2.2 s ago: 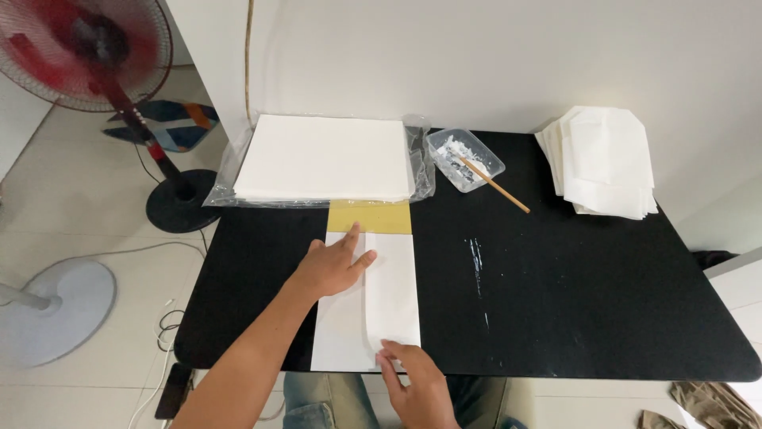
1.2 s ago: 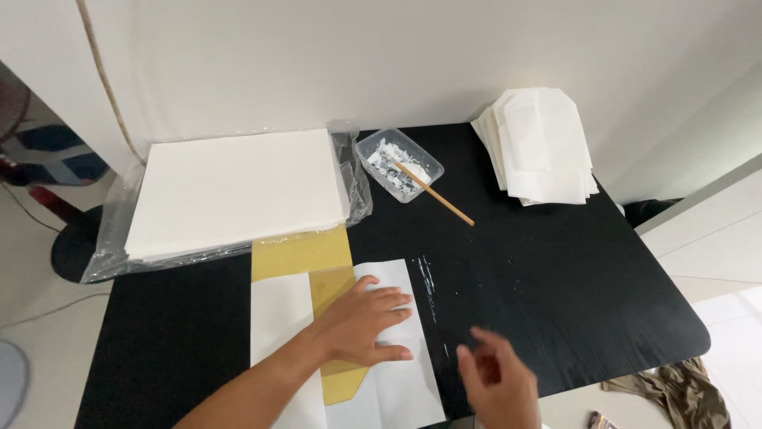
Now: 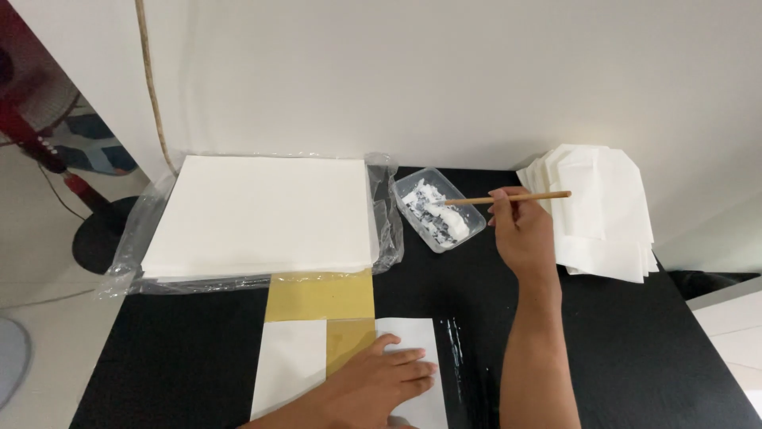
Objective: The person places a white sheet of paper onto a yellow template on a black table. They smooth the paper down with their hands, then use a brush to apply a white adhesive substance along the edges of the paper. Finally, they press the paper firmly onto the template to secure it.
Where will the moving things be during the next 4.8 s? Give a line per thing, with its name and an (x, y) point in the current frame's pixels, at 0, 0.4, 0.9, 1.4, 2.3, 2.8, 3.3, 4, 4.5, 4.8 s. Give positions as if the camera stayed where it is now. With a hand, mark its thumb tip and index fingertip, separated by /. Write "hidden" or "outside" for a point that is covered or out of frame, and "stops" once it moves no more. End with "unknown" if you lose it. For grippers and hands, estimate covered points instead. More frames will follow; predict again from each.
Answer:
wooden-handled glue brush: (500, 199) (502, 201) (511, 202) (497, 200) (477, 206) (502, 196) (493, 200) (515, 198) (620, 392) outside
clear plastic tub of white adhesive: (438, 210) (439, 211) (442, 217) (443, 220) (445, 220) (450, 224) stops
left hand: outside/(432, 384) (408, 395)/(428, 382) (408, 419)/(433, 383) (410, 420)/(431, 383) (407, 420)/(431, 383) (407, 415)/(429, 382) (410, 416)/(430, 381) (410, 426)/(428, 384) (421, 411)/(424, 354) (423, 402)/(422, 342)
right hand: (499, 193)/(490, 197) (504, 195)/(490, 203) (513, 195)/(498, 205) (499, 193)/(486, 201) (477, 198)/(468, 209) (501, 184)/(492, 200) (493, 190)/(486, 199) (523, 184)/(508, 197) (605, 374)/(599, 363) outside/(505, 413)

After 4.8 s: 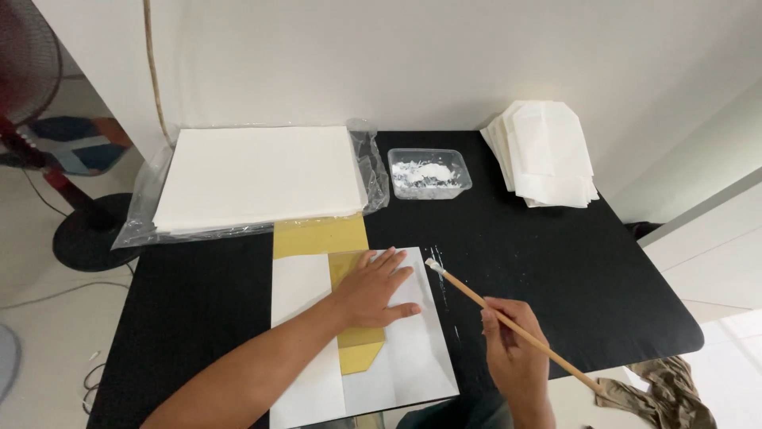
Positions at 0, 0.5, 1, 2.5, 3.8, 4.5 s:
wooden-handled glue brush: (510, 323) (489, 280) (501, 282) (497, 287) (495, 292) (484, 290)
right hand: (484, 312)/(485, 301) (465, 274)/(462, 267) (475, 274)/(472, 270) (465, 277)/(469, 268) (469, 282)/(469, 278) (459, 283)/(459, 281)

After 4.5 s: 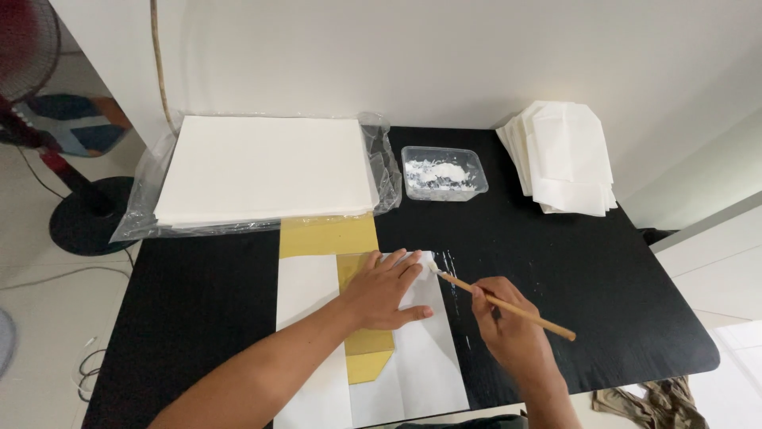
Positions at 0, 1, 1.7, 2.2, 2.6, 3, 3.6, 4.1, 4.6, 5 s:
wooden-handled glue brush: (500, 303) (509, 286) (521, 304) (510, 297) (509, 299) (567, 258) (479, 152) (487, 153) (495, 158) (541, 190)
right hand: (474, 295)/(473, 292) (480, 279)/(481, 281) (488, 289)/(488, 287) (480, 289)/(478, 295) (480, 292)/(477, 294) (544, 240)/(534, 242) (468, 149)/(466, 157) (479, 149)/(476, 157) (488, 150)/(483, 160) (537, 178)/(520, 181)

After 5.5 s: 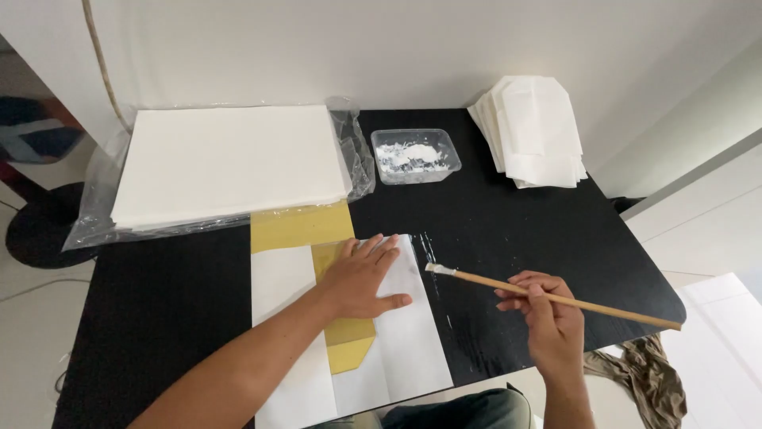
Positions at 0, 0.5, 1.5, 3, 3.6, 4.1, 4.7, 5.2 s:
wooden-handled glue brush: (545, 296) (521, 304) (524, 332) (537, 323) (531, 331) (515, 320) (545, 355) (532, 348)
right hand: (534, 285)/(517, 286) (495, 292)/(482, 294) (495, 324)/(477, 328) (501, 317)/(487, 323) (496, 324)/(488, 329) (480, 312)/(469, 307) (508, 352)/(499, 361) (496, 339)/(483, 333)

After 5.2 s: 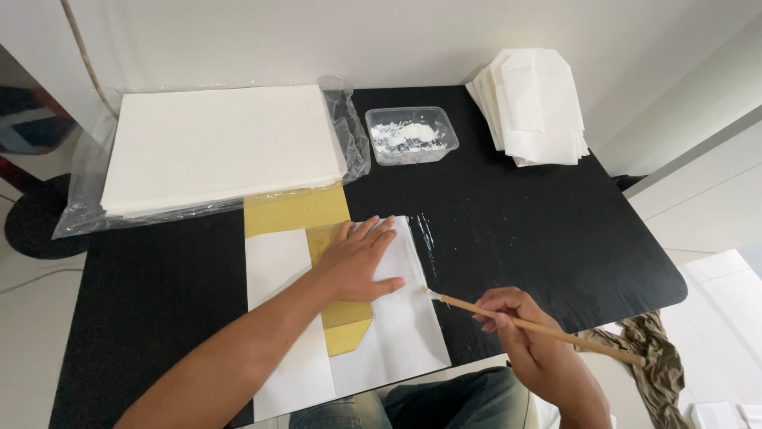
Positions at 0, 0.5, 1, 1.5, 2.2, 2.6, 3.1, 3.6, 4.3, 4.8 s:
wooden-handled glue brush: (530, 327) (558, 353) (538, 361) (589, 382) (490, 94) (466, 98) (484, 92) (569, 184) (570, 380) (557, 364)
right hand: (494, 318)/(480, 313) (514, 345)/(503, 345) (505, 345)/(486, 349) (549, 368)/(524, 378) (465, 102)/(466, 99) (448, 106)/(445, 108) (458, 96)/(457, 99) (514, 181)/(518, 183) (509, 373)/(513, 368) (500, 351)/(503, 351)

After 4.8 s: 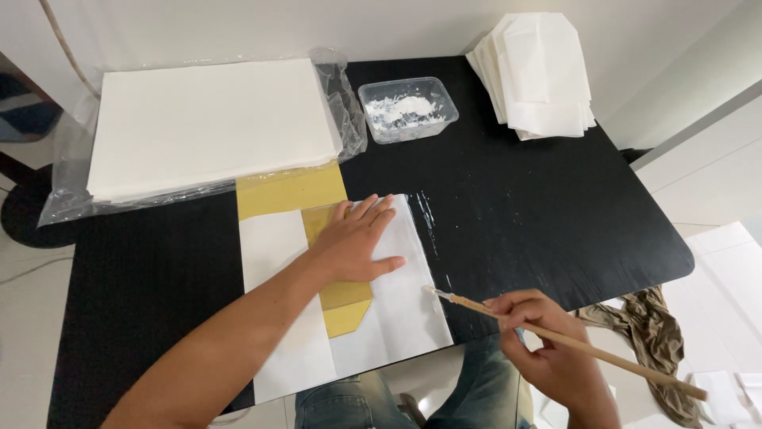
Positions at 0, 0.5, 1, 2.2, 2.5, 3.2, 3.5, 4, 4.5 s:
wooden-handled glue brush: (557, 338) (587, 366) (555, 337) (540, 322) (545, 331) (587, 356) (562, 313) (518, 290) (548, 333)
left hand: (403, 259)/(394, 212) (404, 258)/(394, 213) (404, 259)/(393, 212) (403, 257)/(393, 212) (403, 258)/(394, 212) (405, 258)/(395, 211) (404, 256)/(395, 210) (401, 242)/(394, 212) (401, 240)/(396, 212)
right hand: (499, 328)/(502, 327) (519, 370)/(527, 368) (496, 330)/(502, 331) (485, 307)/(482, 301) (488, 323)/(482, 312) (521, 366)/(512, 358) (498, 304)/(494, 297) (467, 286)/(461, 278) (494, 332)/(485, 328)

